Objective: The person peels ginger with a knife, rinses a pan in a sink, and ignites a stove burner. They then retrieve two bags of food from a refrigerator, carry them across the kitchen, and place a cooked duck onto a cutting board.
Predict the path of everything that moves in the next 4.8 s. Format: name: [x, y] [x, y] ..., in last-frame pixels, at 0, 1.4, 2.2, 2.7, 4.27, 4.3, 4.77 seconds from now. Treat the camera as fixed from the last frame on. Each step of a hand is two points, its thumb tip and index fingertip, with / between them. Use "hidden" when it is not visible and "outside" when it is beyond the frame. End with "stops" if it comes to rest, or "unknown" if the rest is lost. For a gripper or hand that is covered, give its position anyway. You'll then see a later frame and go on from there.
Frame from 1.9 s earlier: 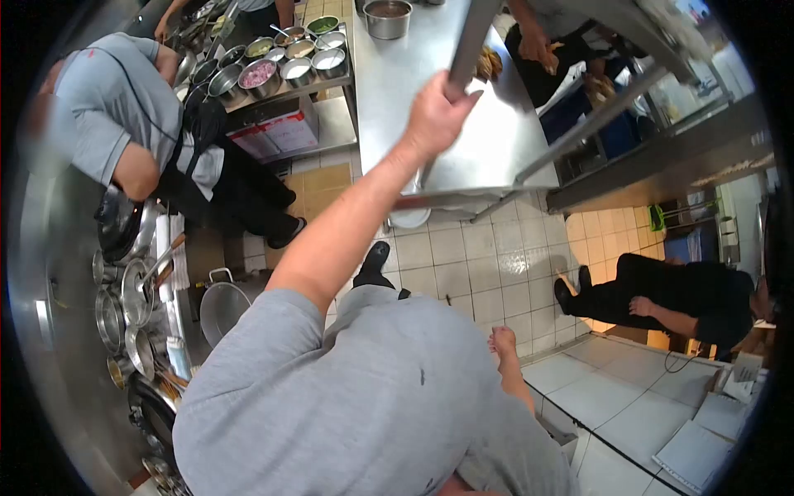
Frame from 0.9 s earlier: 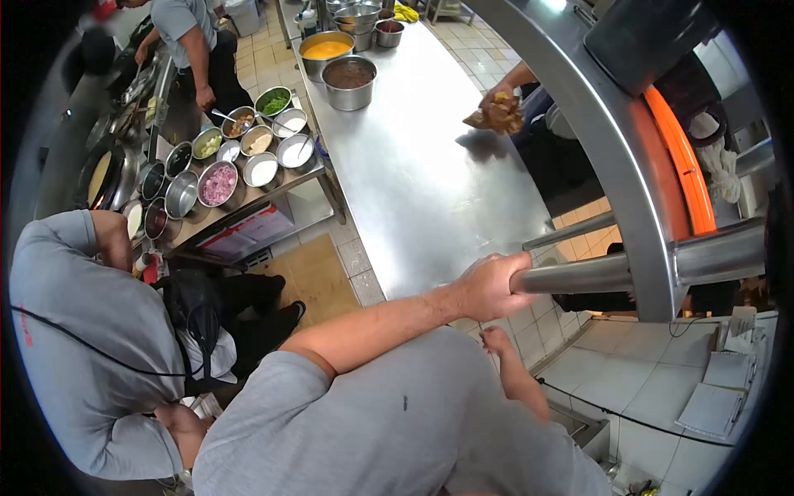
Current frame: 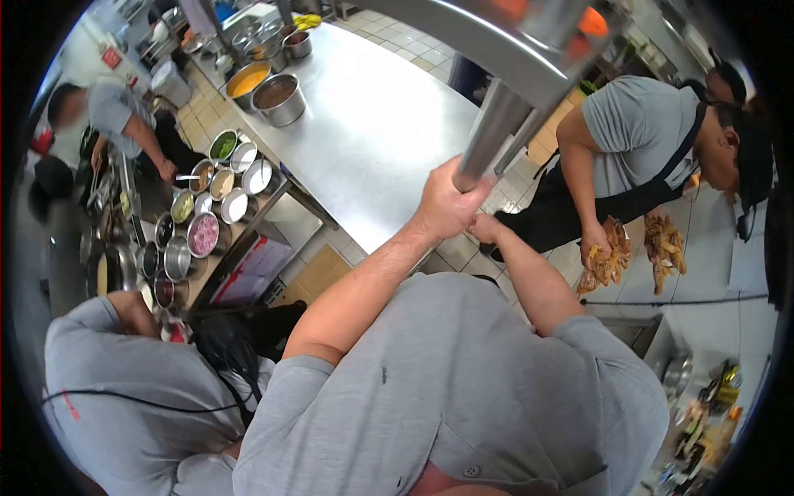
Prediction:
left hand: [494, 176]/[478, 185] [503, 203]/[497, 203] [540, 107]/[536, 111] [497, 43]/[494, 48] outside outside outside
right hand: [467, 225]/[471, 227] [558, 206]/[560, 213] [556, 121]/[555, 125] [543, 91]/[543, 96] outside outside outside

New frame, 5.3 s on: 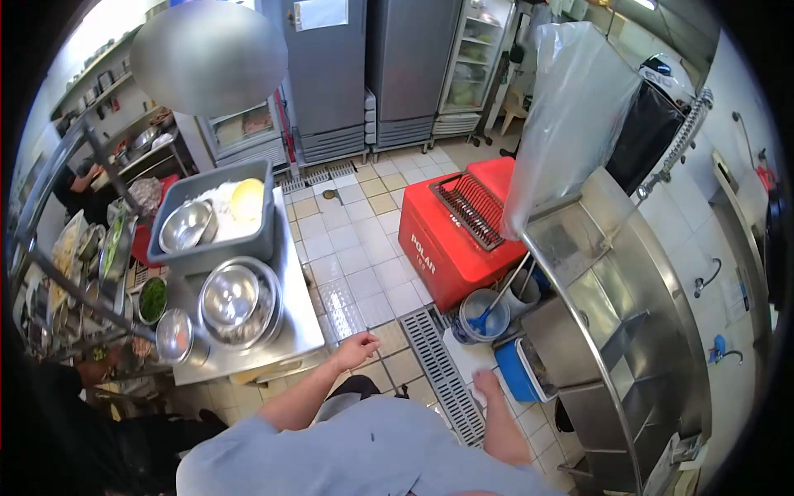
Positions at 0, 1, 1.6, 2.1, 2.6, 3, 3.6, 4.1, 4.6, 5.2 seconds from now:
glass refrigerator door: [473, 60] [473, 60] [473, 60] [478, 45] [487, 44] [526, 52] [536, 54] [527, 50] stops
left hand: [376, 342]/[375, 343] [329, 190]/[323, 190] [348, 132]/[347, 132] [414, 76]/[413, 77] [448, 56]/[448, 57] [462, 55]/[463, 56] [492, 13]/[490, 13] stops
right hand: [472, 372]/[473, 372] [441, 192]/[442, 196] [445, 46]/[448, 43] [463, 12]/[462, 6] [465, 16]/[468, 14] [498, 29]/[509, 26] [527, 41]/[536, 39] stops

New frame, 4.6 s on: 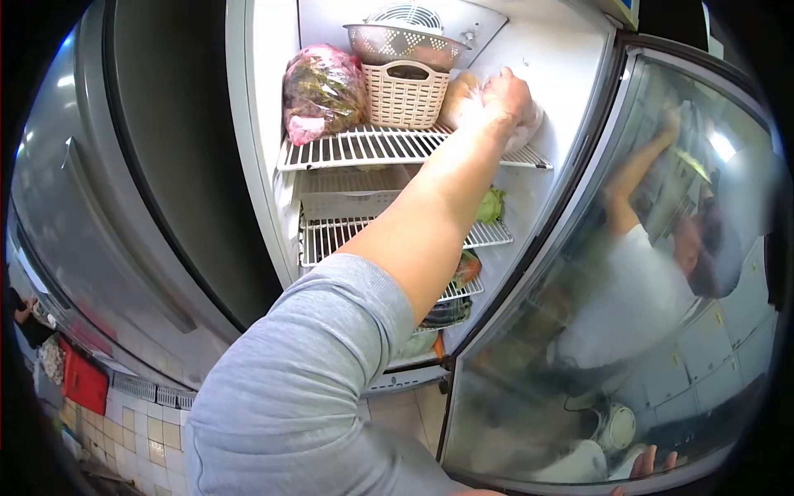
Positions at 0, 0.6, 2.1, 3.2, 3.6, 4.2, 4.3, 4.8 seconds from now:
glass refrigerator door: [624, 283] [610, 285] [661, 335] [491, 401] [393, 344] [284, 390] [284, 390] hidden
clear plastic bag of golden food: hidden hidden [512, 75] [235, 475] [211, 487] [184, 488] [168, 487] [117, 437]
clear plastic bag of golden food: hidden hidden [502, 27] [227, 442] [184, 461] [192, 478] [182, 481] [116, 489]
left hand: [519, 109]/[511, 100] [516, 101]/[511, 87] [455, 19]/[464, 10] [203, 432]/[203, 438] [168, 467]/[171, 466] [177, 479]/[180, 478] [172, 482]/[176, 482] unknown
right hand: [629, 485]/[689, 478] [622, 483]/[682, 483] outside/[675, 488] [409, 481]/outside [311, 476]/[310, 458] [181, 485]/[171, 467] [162, 482]/[155, 468] [108, 417]/[110, 429]

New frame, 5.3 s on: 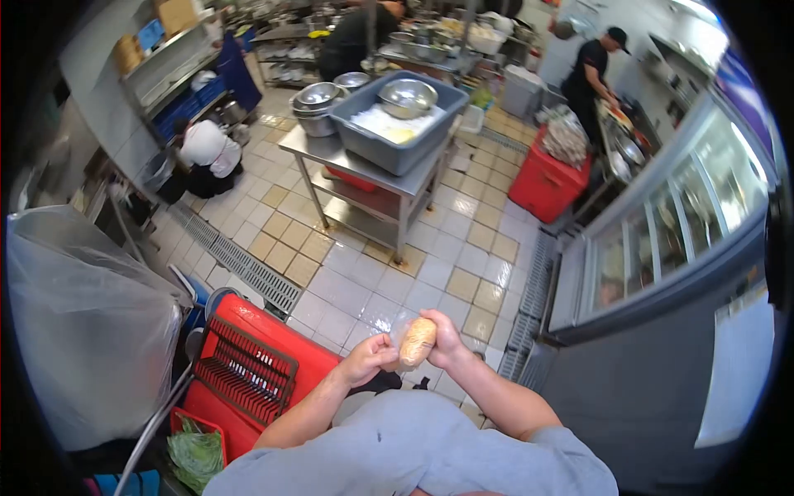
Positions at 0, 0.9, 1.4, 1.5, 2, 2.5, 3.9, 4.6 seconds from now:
clear plastic bag of golden food: [418, 341] [232, 191] [200, 217] [200, 200] [261, 92] [289, 71] [315, 36] [344, 30]
clear plastic bag of golden food: [404, 335] [222, 191] [200, 214] [198, 197] [261, 92] [291, 68] [316, 35] [341, 29]
left hand: [392, 349]/[398, 343] [225, 175]/[231, 174] [201, 205]/[204, 212] [203, 184]/[204, 190] [261, 83]/[262, 84] [289, 61]/[288, 64] [316, 31]/[318, 29] [342, 28]/[345, 25]
right hand: [424, 308]/[410, 317] [217, 164]/[221, 168] [242, 146]/[245, 148] [258, 129]/[263, 130] [300, 49]/[305, 48] [319, 36]/[324, 28] [363, 14]/[372, 13] [376, 30]/[377, 34]

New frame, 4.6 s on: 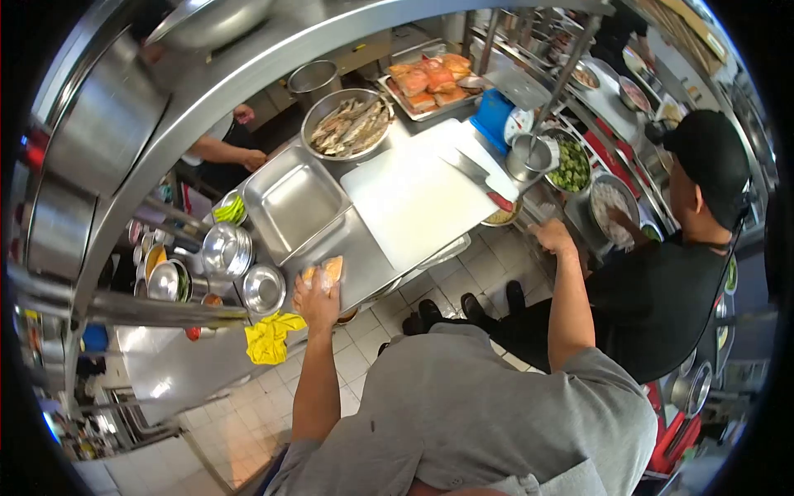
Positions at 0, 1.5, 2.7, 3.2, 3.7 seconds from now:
cooked duck: hidden [535, 104] [587, 152] [497, 227] [443, 186]
left hand: [337, 282]/[318, 265] [435, 234]/[417, 217] [437, 229]/[422, 212] [481, 242]/[478, 201] [451, 195]/[422, 202]
right hand: [530, 222]/[541, 230] [551, 127]/[558, 117] [587, 168]/[590, 166] [499, 199]/[488, 213] [505, 195]/[503, 186]

